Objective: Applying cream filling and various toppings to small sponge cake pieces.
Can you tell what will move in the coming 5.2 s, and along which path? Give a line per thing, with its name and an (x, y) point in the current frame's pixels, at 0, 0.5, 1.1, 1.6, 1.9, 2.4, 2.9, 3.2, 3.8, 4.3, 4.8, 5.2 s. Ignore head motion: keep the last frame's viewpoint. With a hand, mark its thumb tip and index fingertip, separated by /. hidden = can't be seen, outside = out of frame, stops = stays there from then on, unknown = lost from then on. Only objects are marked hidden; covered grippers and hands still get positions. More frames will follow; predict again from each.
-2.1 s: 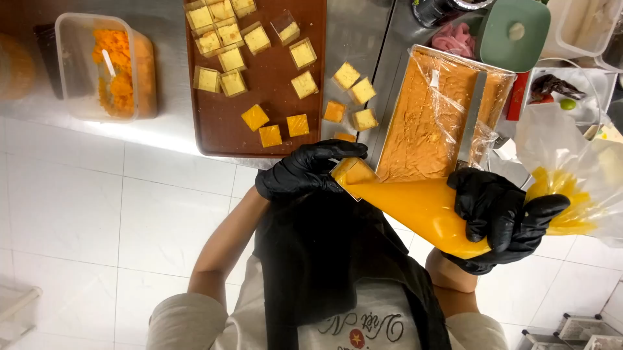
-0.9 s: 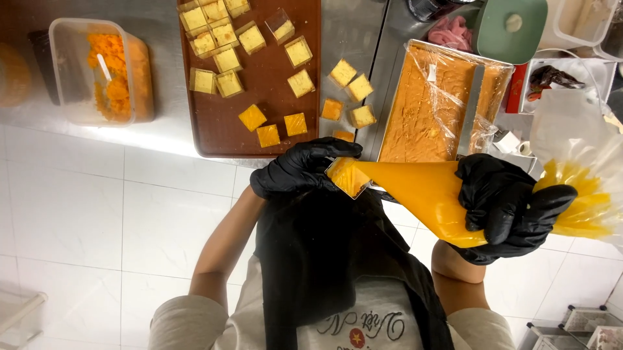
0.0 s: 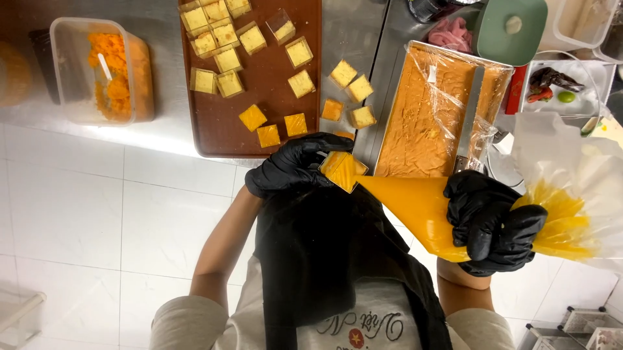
piping bag of orange cream: (450, 213) (452, 208) (489, 170) (497, 162) (542, 150) (480, 160) (479, 164) (480, 170) (452, 194) (448, 205) (447, 210) (454, 203)
clear square cup of sponge cake: (344, 170) (341, 173) (280, 101) (259, 80) stops
clear square cup of sponge cake: (302, 84) (302, 84) (302, 84) (302, 84) (301, 84) (330, 131) (337, 141) (338, 157) (350, 167) stops
left hand: (332, 188)/(349, 149) (331, 189)/(349, 151) (296, 117)/(282, 85) (296, 101)/(278, 63) (304, 100)/(295, 69) (330, 118)/(343, 107) (334, 124)/(350, 111) (354, 178)/(349, 118) (359, 188)/(365, 131) (354, 189)/(364, 134) stops
right hand: (489, 204)/(504, 187) (552, 207)/(504, 190) (595, 153)/(564, 186) (512, 148)/(544, 139) (528, 143)/(599, 124) (511, 172)/(547, 131) (491, 166)/(530, 129) (565, 159)/(560, 182) (554, 200)/(535, 212) (534, 213)/(518, 197) (539, 210)/(510, 191) (566, 223)/(494, 226)

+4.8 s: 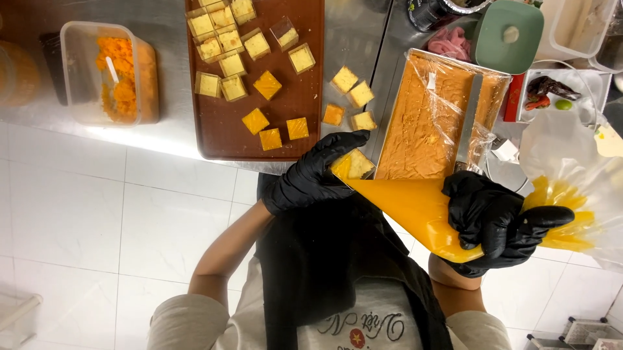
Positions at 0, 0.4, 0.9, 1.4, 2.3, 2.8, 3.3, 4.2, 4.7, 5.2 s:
piping bag of orange cream: (448, 214) (455, 207) (455, 205) (452, 211) (489, 183) (474, 179) (497, 174) (480, 177) (485, 176) (477, 176)
clear square cup of sponge cake: (352, 167) (351, 169) (349, 169) (349, 167) (302, 114) (290, 89) (287, 97) stops
clear square cup of browned sponge cake: (334, 115) (334, 115) (334, 115) (334, 115) (334, 115) (334, 115) (339, 113) (349, 173) (345, 166) (343, 166)
left hand: (355, 191)/(363, 139) (355, 190)/(363, 140) (352, 190)/(363, 141) (351, 190)/(361, 140) (318, 133)/(307, 97) (301, 108)/(294, 75) (344, 130)/(340, 99) (340, 157)/(352, 143) (345, 156)/(358, 133) (345, 160)/(358, 136)
right hand: (539, 214)/(510, 195) (565, 227)/(495, 230) (523, 214)/(569, 215) (535, 210)/(570, 229) (588, 189)/(552, 199) (556, 166)/(530, 183) (576, 180)/(566, 170) (544, 157)/(516, 155) (541, 150)/(525, 155) (525, 156)/(517, 152)

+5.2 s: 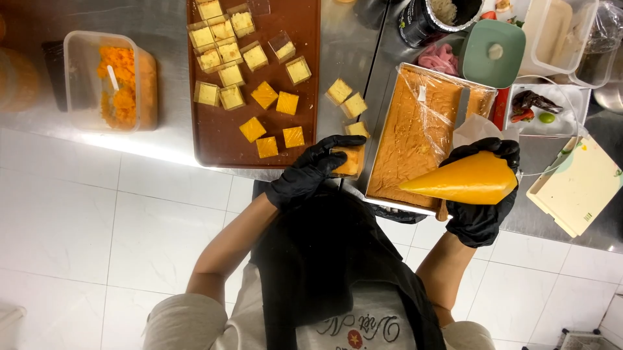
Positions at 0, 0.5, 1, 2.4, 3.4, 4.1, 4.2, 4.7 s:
piping bag of orange cream: (471, 179) (466, 183) (451, 196) (460, 206) (447, 213) (453, 211) (452, 211) (498, 213)
left hand: (344, 163)/(357, 140) (365, 191)/(360, 137) (364, 195)/(362, 146) (359, 192)/(357, 148) (352, 185)/(352, 143) (354, 187)/(354, 143) (354, 188)/(356, 144) (347, 178)/(349, 127)
right hand: (516, 160)/(508, 156) (548, 172)/(546, 186) (563, 196)/(497, 223) (546, 219)/(566, 194) (536, 234)/(518, 201) (536, 244)/(565, 220) (563, 239)/(586, 215) (620, 201)/(592, 208)

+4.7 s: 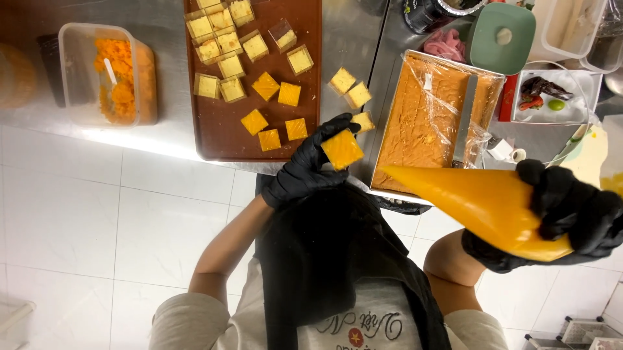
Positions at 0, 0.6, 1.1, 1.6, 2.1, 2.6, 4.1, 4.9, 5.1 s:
piping bag of orange cream: (501, 208) (499, 180) (502, 183) (506, 165) (487, 168) (493, 171) (503, 174) (450, 191) (452, 192)
clear square cup of browned sponge cake: (342, 149) (307, 107) (300, 98) (300, 108) stops
clear square cup of sponge cake: (342, 81) (342, 81) (342, 81) (351, 77) (376, 118) (388, 151) (374, 166) (370, 170) (368, 171)
left hand: (348, 175)/(349, 123) (313, 118)/(305, 89) (321, 104)/(310, 71) (343, 95)/(336, 63) (350, 122)/(363, 103) (352, 158)/(373, 130) (373, 189)/(367, 122) (373, 184)/(370, 134) (372, 183)/(369, 135)
right hand: outside/(599, 202) (561, 182)/(546, 170) (565, 180)/(542, 187) (552, 169)/(536, 152) (530, 164)/(517, 160) (537, 161)/(521, 160) (574, 154)/(558, 141) (562, 195)/(506, 220) (568, 200)/(499, 224)

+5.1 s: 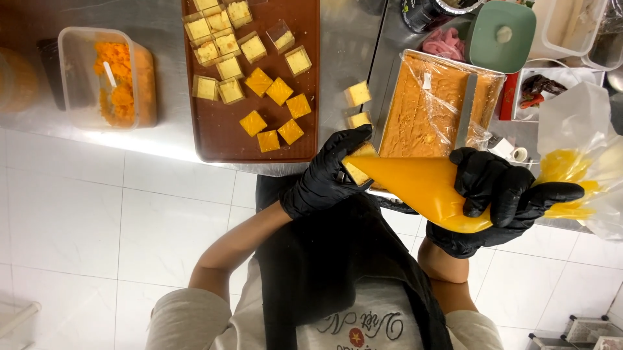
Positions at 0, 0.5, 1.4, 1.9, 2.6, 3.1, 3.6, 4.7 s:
piping bag of orange cream: (452, 190) (455, 203) (467, 195) (459, 204) (461, 207) (477, 201) (497, 183) (534, 161)
clear square cup of sponge cake: (360, 166) (358, 164) (358, 166) (357, 162) (356, 161) (349, 160) (225, 111) (226, 126)
left hand: (370, 181)/(367, 132) (366, 181)/(364, 129) (365, 179)/(364, 133) (360, 175)/(360, 127) (360, 174)/(360, 129) (361, 177)/(356, 131) (243, 118)/(217, 94) (354, 87)/(350, 82)
right hand: (570, 196)/(499, 222) (572, 214)/(504, 235) (578, 220)/(591, 196) (568, 221)/(497, 226) (547, 221)/(562, 204) (601, 209)/(534, 229) (566, 182)/(544, 193) (583, 163)/(573, 139)

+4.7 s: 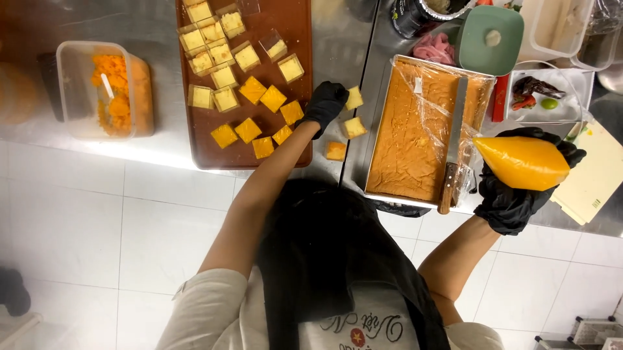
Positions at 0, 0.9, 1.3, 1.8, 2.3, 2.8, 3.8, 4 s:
piping bag of orange cream: (524, 162) (517, 169) (507, 169) (503, 170) (494, 167) (485, 166) (453, 202) (445, 213)
clear square cup of sponge cake: (353, 98) (357, 98) (359, 97) (355, 98) (357, 97) (375, 122) (359, 164) (357, 159)
left hand: (347, 93)/(343, 88) (359, 89)/(354, 91) (360, 84)/(362, 80) (357, 82)/(354, 86) (351, 116)/(357, 87) (379, 168)/(388, 102) (370, 191)/(376, 135) (366, 191)/(372, 131)
right hand: (571, 164)/(561, 140) (561, 169)/(547, 149) (554, 167)/(539, 151) (551, 166)/(531, 155) (541, 155)/(536, 154) (563, 171)/(559, 171) (561, 212)/(549, 206) (531, 221)/(544, 187)

